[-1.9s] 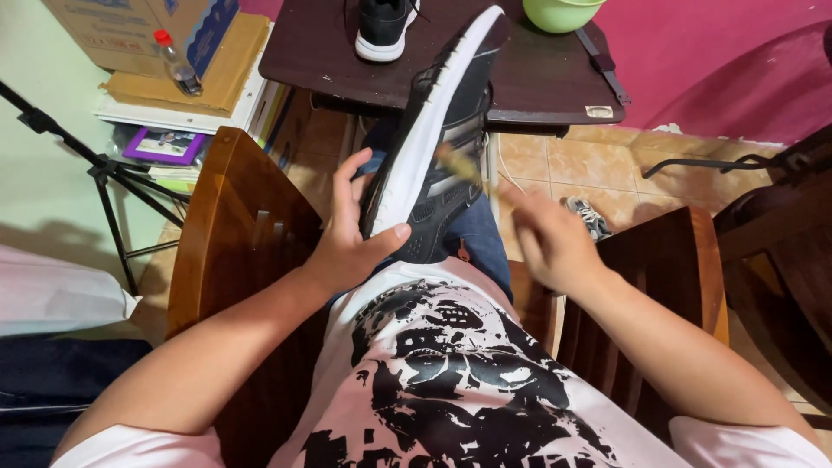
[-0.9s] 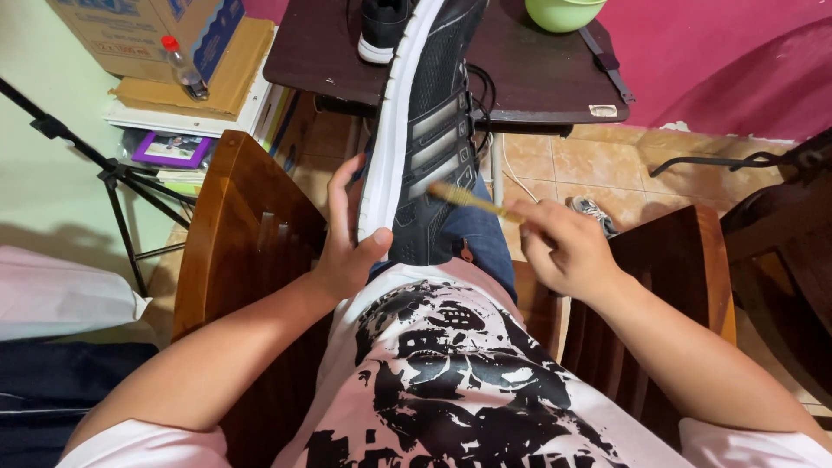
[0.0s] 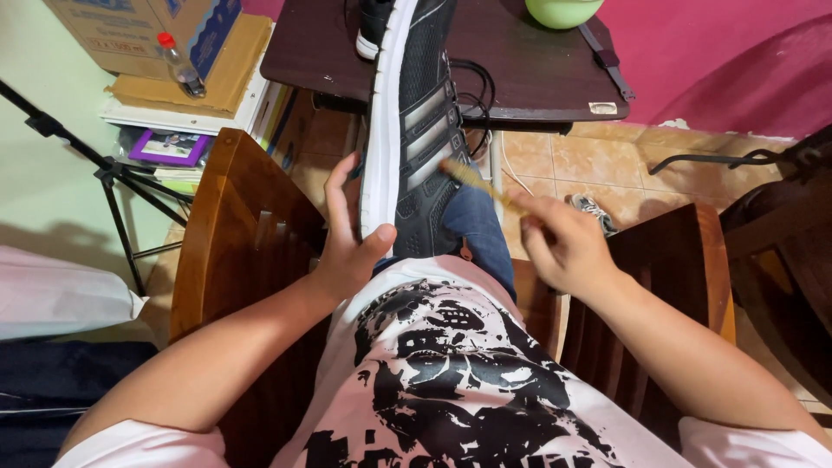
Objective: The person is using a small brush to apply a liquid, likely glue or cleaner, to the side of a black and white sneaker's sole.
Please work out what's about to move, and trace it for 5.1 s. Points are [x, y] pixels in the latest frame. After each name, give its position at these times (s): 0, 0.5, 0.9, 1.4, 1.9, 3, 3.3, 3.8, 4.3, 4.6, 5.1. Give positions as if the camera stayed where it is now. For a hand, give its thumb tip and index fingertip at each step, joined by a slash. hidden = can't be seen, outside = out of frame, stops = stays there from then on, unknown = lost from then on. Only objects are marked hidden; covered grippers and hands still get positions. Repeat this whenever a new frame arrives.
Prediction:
black sneaker with white sole and gray stripes: [413, 124] [422, 132] [439, 149] [444, 167] [446, 169] [412, 125] [411, 124] [443, 145] [444, 151] [424, 133] [436, 143]
yellow toothbrush: [487, 189] [484, 182] [460, 210] [493, 170] [474, 204] [467, 213] [465, 217] [501, 183] [507, 164] [490, 174] [478, 188]
left hand: [397, 230]/[355, 157] [420, 247]/[358, 163] [429, 252]/[372, 170] [428, 245]/[377, 171] [416, 237]/[384, 175] [393, 222]/[352, 160] [393, 221]/[352, 158] [392, 236]/[370, 166] [395, 236]/[378, 169] [413, 238]/[362, 165] [422, 249]/[364, 165]
right hand: [525, 220]/[506, 201] [526, 215]/[508, 194] [505, 236]/[482, 216] [531, 212]/[513, 187] [521, 226]/[500, 209] [510, 234]/[490, 218] [512, 237]/[492, 221] [533, 210]/[519, 191] [544, 202]/[531, 180] [536, 213]/[515, 192] [520, 222]/[501, 201]

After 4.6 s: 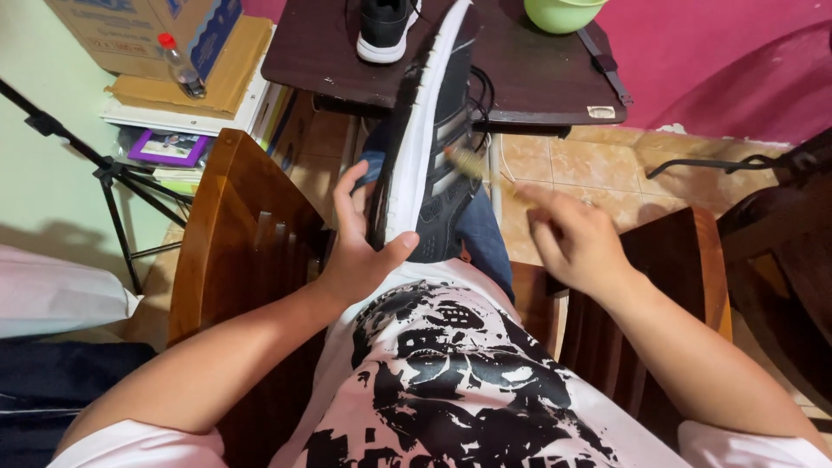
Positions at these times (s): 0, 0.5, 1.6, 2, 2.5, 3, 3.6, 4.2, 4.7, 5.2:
black sneaker with white sole and gray stripes: [426, 135] [438, 145] [437, 143] [434, 142] [435, 147] [408, 122] [408, 122] [408, 124] [413, 129] [441, 154]
yellow toothbrush: [491, 177] [480, 190] [489, 172] [448, 217] [473, 195] [495, 171] [474, 195] [482, 188] [479, 188] [468, 194]
left hand: [414, 239]/[364, 167] [423, 250]/[366, 167] [406, 221]/[382, 161] [410, 230]/[373, 156] [406, 225]/[366, 159] [391, 219]/[349, 150] [395, 220]/[351, 155] [395, 224]/[350, 158] [404, 228]/[357, 159] [423, 246]/[376, 172]
right hand: [536, 216]/[516, 194] [521, 225]/[503, 203] [524, 221]/[506, 195] [490, 246]/[470, 223] [511, 226]/[495, 208] [537, 216]/[521, 192] [511, 233]/[495, 211] [519, 229]/[503, 205] [522, 225]/[506, 203] [513, 230]/[495, 207]

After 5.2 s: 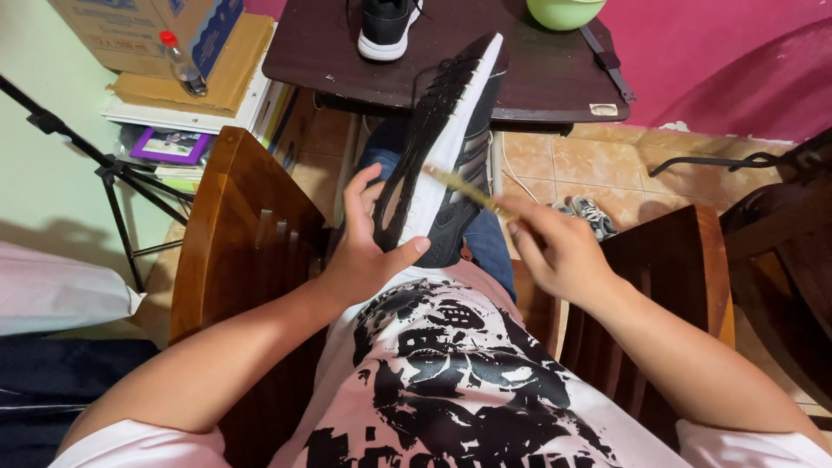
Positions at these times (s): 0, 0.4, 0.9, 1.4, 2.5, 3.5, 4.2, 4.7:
black sneaker with white sole and gray stripes: [442, 152] [431, 137] [412, 122] [414, 124] [440, 129] [433, 139] [412, 123] [413, 124]
yellow toothbrush: [469, 192] [489, 176] [447, 238] [467, 208] [490, 167] [474, 191] [453, 224] [474, 188]
left hand: [424, 245]/[377, 170] [412, 233]/[364, 163] [405, 224]/[353, 156] [405, 225]/[354, 161] [416, 221]/[385, 158] [410, 213]/[384, 153] [389, 208]/[345, 147] [383, 210]/[352, 152]
right hand: [514, 228]/[496, 205] [530, 219]/[514, 195] [507, 250]/[482, 237] [513, 235]/[494, 216] [524, 218]/[515, 195] [507, 228]/[486, 202] [495, 240]/[474, 226] [512, 227]/[500, 205]

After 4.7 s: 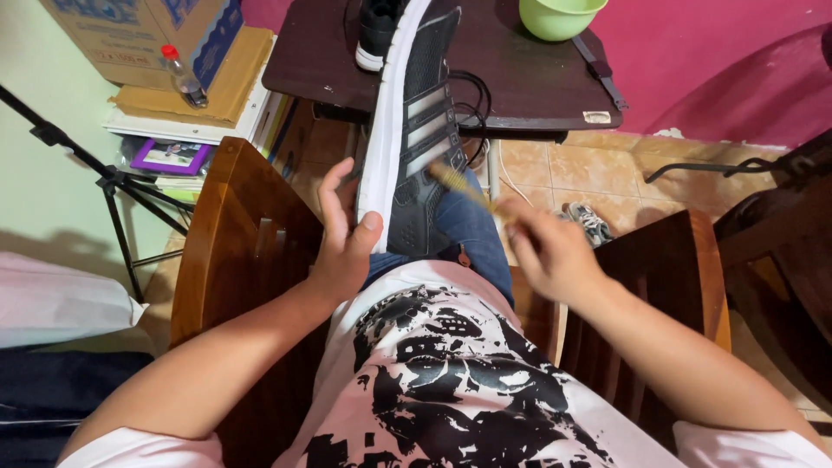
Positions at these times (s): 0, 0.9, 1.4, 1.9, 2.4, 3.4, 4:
black sneaker with white sole and gray stripes: [411, 131] [418, 163] [411, 162] [412, 162] [411, 165] [394, 151] [387, 154]
yellow toothbrush: [472, 194] [471, 203] [449, 215] [438, 212] [472, 189] [428, 196] [471, 132]
left hand: [382, 215]/[351, 159] [384, 194]/[378, 174] [372, 181]/[369, 173] [372, 183]/[374, 178] [382, 196]/[373, 183] [368, 203]/[358, 190] [351, 210]/[345, 200]
right hand: [509, 232]/[497, 210] [505, 230]/[488, 210] [480, 237]/[463, 217] [475, 242]/[457, 219] [499, 217]/[485, 204] [447, 217]/[442, 200] [426, 160]/[447, 163]

